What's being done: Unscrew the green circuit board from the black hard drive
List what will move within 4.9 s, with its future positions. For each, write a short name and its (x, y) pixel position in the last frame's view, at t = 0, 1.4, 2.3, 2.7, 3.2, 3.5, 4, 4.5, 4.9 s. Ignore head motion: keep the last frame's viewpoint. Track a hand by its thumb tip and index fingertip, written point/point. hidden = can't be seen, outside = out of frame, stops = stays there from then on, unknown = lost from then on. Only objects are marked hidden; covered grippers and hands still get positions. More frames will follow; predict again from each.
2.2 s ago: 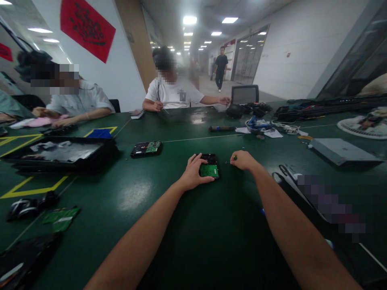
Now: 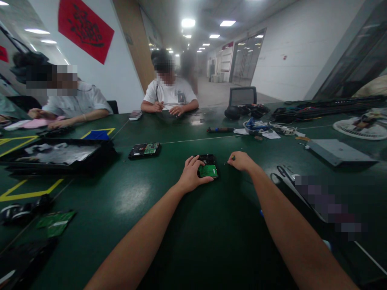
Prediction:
yellow and black screwdriver: (233, 158) (214, 168) (215, 167) (215, 167) (215, 167) (229, 146) (234, 159) stops
right hand: (229, 162)/(230, 162) (211, 180)/(206, 166) (212, 180)/(206, 165) (212, 180)/(206, 165) (214, 178)/(208, 163) (228, 150)/(223, 141) (232, 164)/(232, 163) stops

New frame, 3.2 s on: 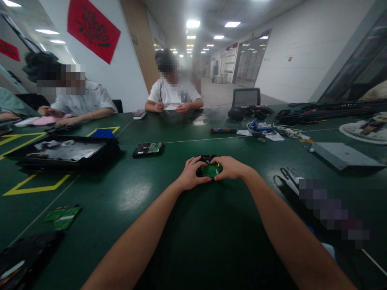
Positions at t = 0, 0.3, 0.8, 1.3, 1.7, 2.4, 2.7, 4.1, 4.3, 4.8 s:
yellow and black screwdriver: (218, 168) (233, 147) (237, 160) (236, 159) (235, 158) (237, 160) (235, 160) (235, 159) (234, 159) (238, 157)
right hand: (217, 178)/(211, 164) (231, 151)/(226, 142) (235, 165)/(235, 164) (235, 162)/(235, 163) (235, 163)/(233, 162) (237, 166)/(235, 163) (231, 163)/(233, 164) (232, 163)/(231, 163) (232, 163)/(230, 161) (235, 161)/(235, 161)

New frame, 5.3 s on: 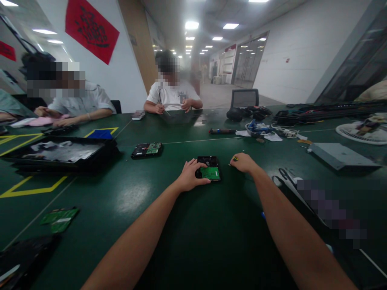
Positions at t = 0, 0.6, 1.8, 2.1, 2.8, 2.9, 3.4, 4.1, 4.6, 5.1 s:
yellow and black screwdriver: (235, 160) (234, 159) (241, 157) (239, 160) (237, 159) (238, 158) (227, 145) stops
right hand: (232, 162)/(232, 163) (232, 162)/(232, 162) (239, 162)/(238, 161) (237, 165)/(237, 164) (234, 164)/(233, 163) (235, 162)/(235, 161) (222, 146)/(224, 140) (220, 148)/(223, 142) (220, 148)/(221, 142) (220, 149)/(220, 141)

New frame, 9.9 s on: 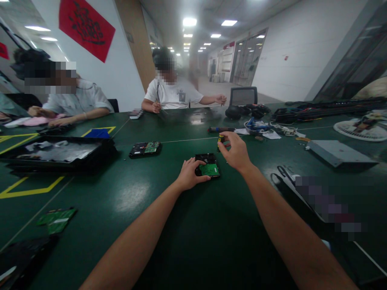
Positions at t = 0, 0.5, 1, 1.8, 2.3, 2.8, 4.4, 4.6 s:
yellow and black screwdriver: (221, 141) (221, 141) (222, 141) (220, 141) (222, 141) (221, 141) (212, 165) (212, 166)
right hand: (221, 143)/(219, 135) (220, 143)/(219, 136) (221, 143)/(220, 135) (220, 144)/(218, 136) (220, 143)/(219, 136) (220, 144)/(220, 135) (211, 180)/(206, 165) (211, 180)/(206, 165)

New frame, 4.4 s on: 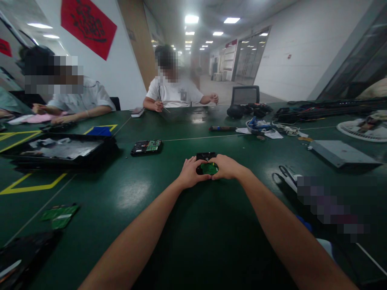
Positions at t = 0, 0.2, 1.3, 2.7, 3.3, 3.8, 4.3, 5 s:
yellow and black screwdriver: (213, 164) (213, 165) (215, 165) (216, 166) (234, 142) (227, 142) stops
right hand: (213, 178)/(208, 163) (213, 178)/(208, 163) (213, 179)/(209, 163) (214, 179)/(209, 162) (230, 144)/(227, 137) (221, 144)/(223, 138) (220, 145)/(222, 138) (220, 145)/(220, 139)

